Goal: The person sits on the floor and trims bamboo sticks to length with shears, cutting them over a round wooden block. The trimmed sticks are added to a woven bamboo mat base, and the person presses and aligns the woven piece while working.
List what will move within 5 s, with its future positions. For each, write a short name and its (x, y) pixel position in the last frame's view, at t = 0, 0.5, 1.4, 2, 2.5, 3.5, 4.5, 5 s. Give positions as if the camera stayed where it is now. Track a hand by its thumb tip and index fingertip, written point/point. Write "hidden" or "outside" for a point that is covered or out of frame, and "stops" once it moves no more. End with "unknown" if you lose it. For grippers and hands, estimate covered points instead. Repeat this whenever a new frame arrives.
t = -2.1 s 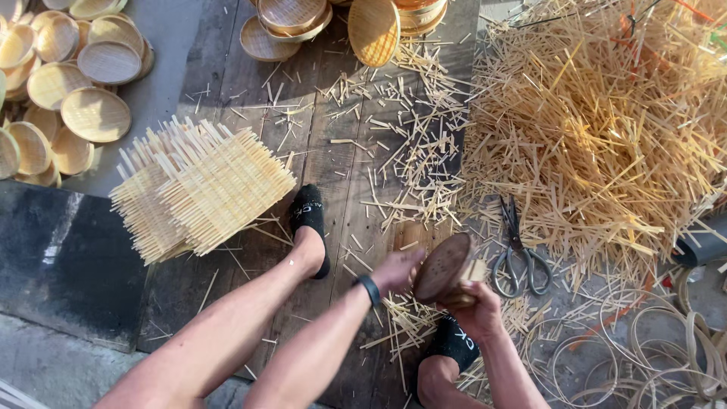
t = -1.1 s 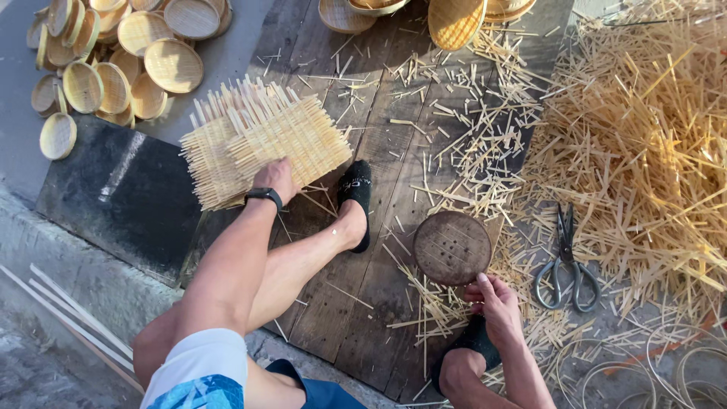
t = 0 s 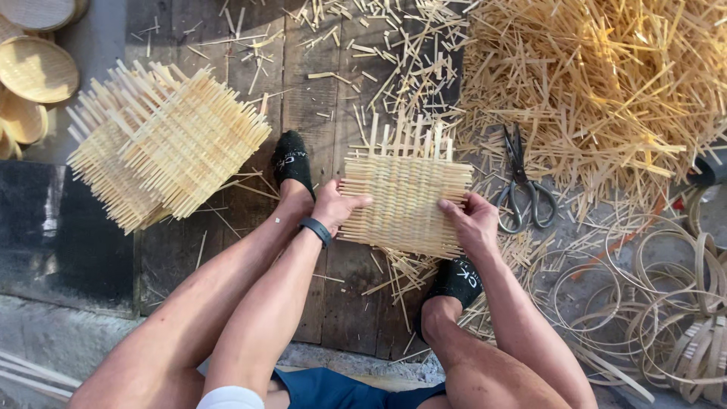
bamboo hoop: hidden hidden (459, 234) (438, 244) (424, 227) (406, 198) (398, 204) (396, 207)
left hand: (371, 198)/(358, 181) (363, 202)/(354, 188) (438, 191)/(446, 189) (419, 158)/(432, 194) (388, 171)/(392, 192) (361, 177)/(360, 176) (361, 191)/(356, 183) (359, 192)/(354, 187)
right hand: (442, 202)/(446, 195) (465, 202)/(477, 194) (487, 205)/(495, 184) (434, 191)/(428, 179) (496, 175)/(491, 209) (456, 188)/(459, 185) (443, 197)/(444, 190) (438, 202)/(443, 193)

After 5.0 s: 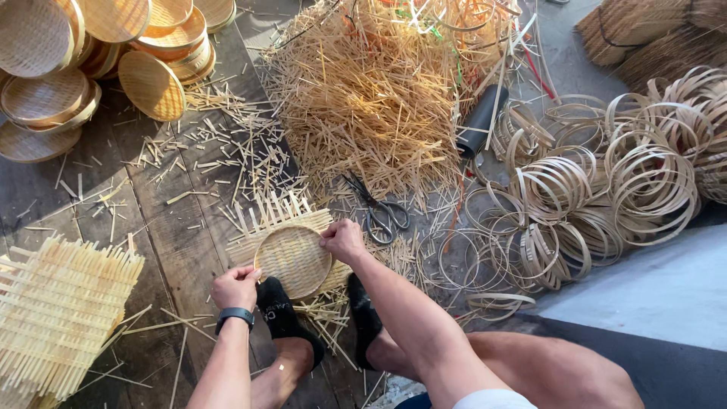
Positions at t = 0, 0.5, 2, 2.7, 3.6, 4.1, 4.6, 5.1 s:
black metal shears: (375, 208) (375, 208) (375, 208) (375, 208) (382, 223) (343, 231) (347, 230) (352, 228)
woven bamboo mat: (286, 254) (286, 254) (294, 264) (300, 239) (295, 233) (297, 240) stops
bamboo hoop: (292, 262) (292, 263) (295, 267) (301, 247) (296, 239) (299, 245) stops
left hand: (258, 268)/(251, 266) (259, 264)/(254, 261) (274, 230)/(273, 235) (295, 244)/(281, 233) (320, 255)/(301, 228) (318, 256)/(284, 232) (311, 268)/(301, 231) (310, 268)/(304, 236)
right hand: (320, 241)/(320, 232) (314, 248)/(315, 233) (282, 225)/(289, 227) (396, 197)/(408, 195) (380, 242)/(390, 234) (355, 239)/(367, 220) (363, 225)/(366, 215) (365, 225)/(370, 217)

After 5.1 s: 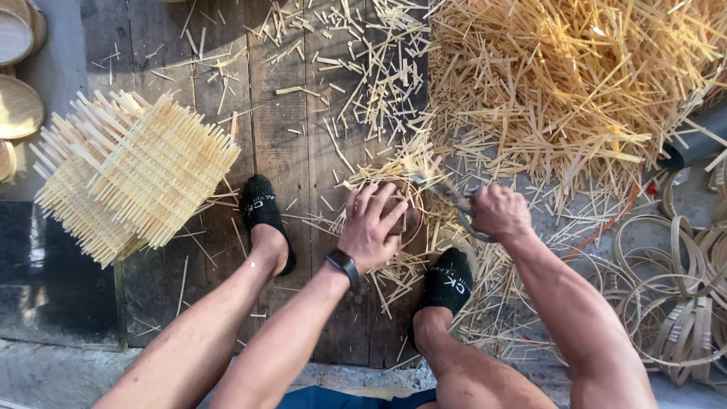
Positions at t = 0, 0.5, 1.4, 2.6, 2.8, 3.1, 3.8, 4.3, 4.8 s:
round wooden block: (391, 211) (393, 212) (392, 211) (393, 212) (395, 216) (392, 215) (386, 220) (396, 232) (388, 236)
black metal shears: (457, 201) (449, 205) (458, 205) (455, 204) (446, 201) (451, 205) (495, 185) (501, 198) (501, 198)
woven bamboo mat: (391, 206) (390, 208) (389, 207) (391, 211) (393, 213) (390, 214) (387, 219) (397, 227) (389, 234)
bamboo hoop: (391, 210) (392, 211) (391, 211) (391, 211) (393, 213) (390, 214) (387, 219) (397, 227) (389, 234)
left hand: (393, 237)/(402, 202) (403, 237)/(384, 191) (402, 242)/(381, 191) (406, 237)/(380, 187) (403, 239)/(392, 190) (385, 243)/(399, 197) (379, 185)/(373, 183) (402, 192)/(394, 187) (364, 217)/(358, 213)
right hand: (474, 205)/(485, 198) (470, 213)/(480, 200) (472, 218)/(487, 198) (474, 209)/(486, 201) (458, 210)/(478, 192) (468, 214)/(484, 199) (484, 211)/(509, 202) (426, 215)/(425, 214) (422, 236)/(423, 239)

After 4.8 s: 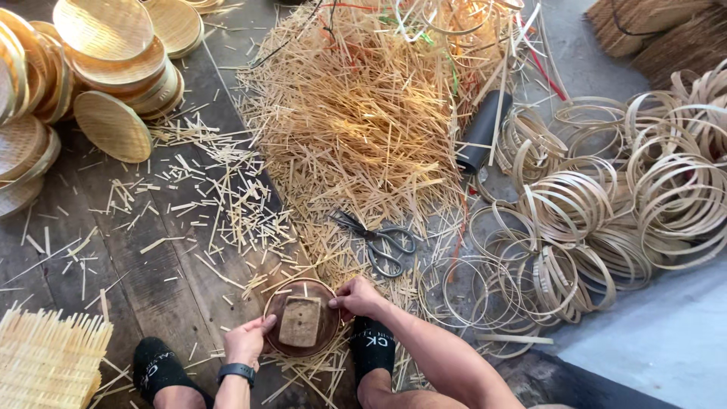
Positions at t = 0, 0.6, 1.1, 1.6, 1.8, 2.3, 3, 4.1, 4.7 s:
round wooden block: (302, 319) (288, 311) (301, 305) (306, 313) (299, 314) (329, 309) (324, 292) (281, 289) hidden
woven bamboo mat: (302, 317) (291, 312) (278, 295) (291, 299) (287, 298) (267, 324) hidden hidden hidden
bamboo hoop: (302, 317) (291, 312) (280, 295) (293, 300) (289, 299) (269, 323) hidden hidden hidden
woven bamboo mat: (48, 364) (48, 364) (48, 364) (48, 364) (48, 364) (48, 364) (48, 364) outside (257, 299)
left hand: (274, 314)/(269, 313) (289, 341)/(286, 328) (266, 313)/(257, 302) (272, 299)/(272, 292) (270, 298)/(272, 288) (231, 299)/(244, 309) (295, 274)/(301, 280) (2, 352)/(6, 356) (289, 331)/(282, 312)
right hand: (328, 303)/(332, 305) (321, 315)/(321, 324) (295, 315)/(316, 292) (294, 314)/(306, 298) (291, 315)/(315, 301) (345, 300)/(336, 307) (337, 288)/(325, 289) (330, 284)/(330, 290) (304, 281)/(304, 268)

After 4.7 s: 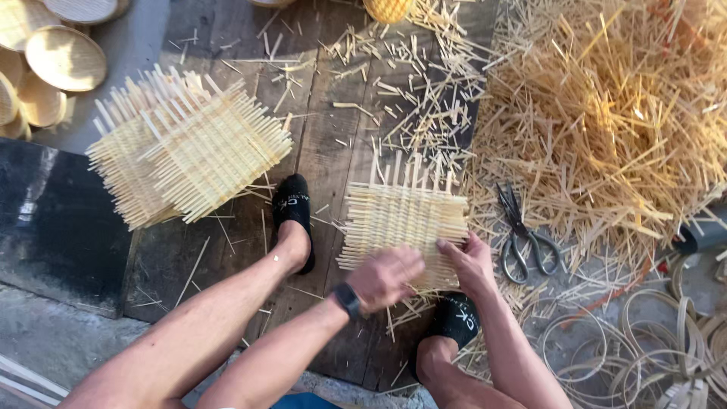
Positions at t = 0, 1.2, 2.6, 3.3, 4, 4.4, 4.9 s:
bamboo hoop: hidden (581, 370) (427, 261) (410, 236) stops
left hand: (404, 274)/(411, 255) (308, 200)/(285, 182) (393, 190)/(388, 216) (377, 209)/(375, 200) (367, 219)/(364, 213) stops
right hand: (439, 241)/(443, 229) (591, 363)/(600, 368) (497, 210)/(492, 247) (453, 230)/(458, 226) (440, 230)/(446, 224) (442, 232)/(448, 225) (444, 232)/(452, 225)

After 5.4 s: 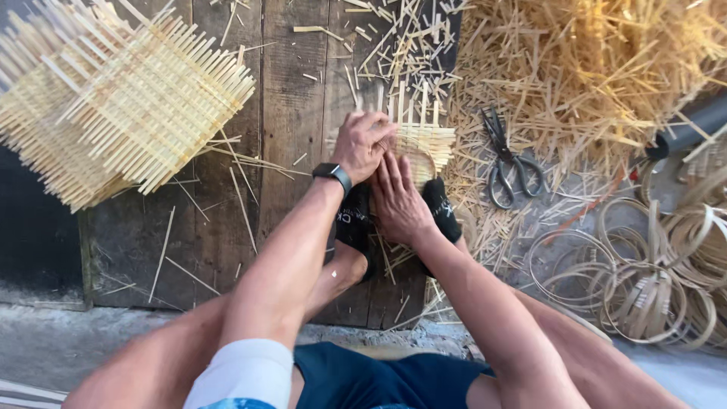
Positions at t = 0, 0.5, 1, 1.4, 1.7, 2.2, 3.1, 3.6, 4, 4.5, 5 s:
round wooden block: hidden hidden hidden hidden hidden hidden (418, 165) (408, 174) (408, 182) (407, 196) (401, 186)
black metal shears: (507, 160) (507, 160) (507, 160) (507, 160) (507, 160) (507, 160) (501, 211) (456, 180) (458, 180) (449, 182) (455, 178)
woven bamboo mat: (398, 157) (397, 166) (393, 175) (393, 176) (391, 180) (412, 161) (437, 158) (417, 163) (420, 174) (424, 187) (420, 176)
bamboo hoop: (400, 176) (396, 177) (390, 181) (391, 181) (390, 184) (408, 160) (417, 163) (407, 172) (406, 180) (406, 192) (401, 182)
left hand: (393, 136)/(396, 127) (385, 132)/(389, 132) (386, 132)/(377, 138) (352, 131)/(354, 150) (360, 133)/(363, 150) (401, 150)/(389, 134) (428, 193)/(423, 147) (421, 194)/(398, 145) (413, 206)/(410, 155) (398, 216)/(418, 169) (409, 208)/(410, 165)
right hand: (373, 210)/(373, 163) (397, 165)/(397, 137) (398, 134)/(400, 139) (372, 132)/(380, 136) (367, 133)/(381, 140) (552, 162)/(566, 154) (489, 222)/(498, 219) (463, 200)/(486, 184) (469, 198)/(481, 184) (463, 196)/(473, 180) (465, 197)/(466, 189)

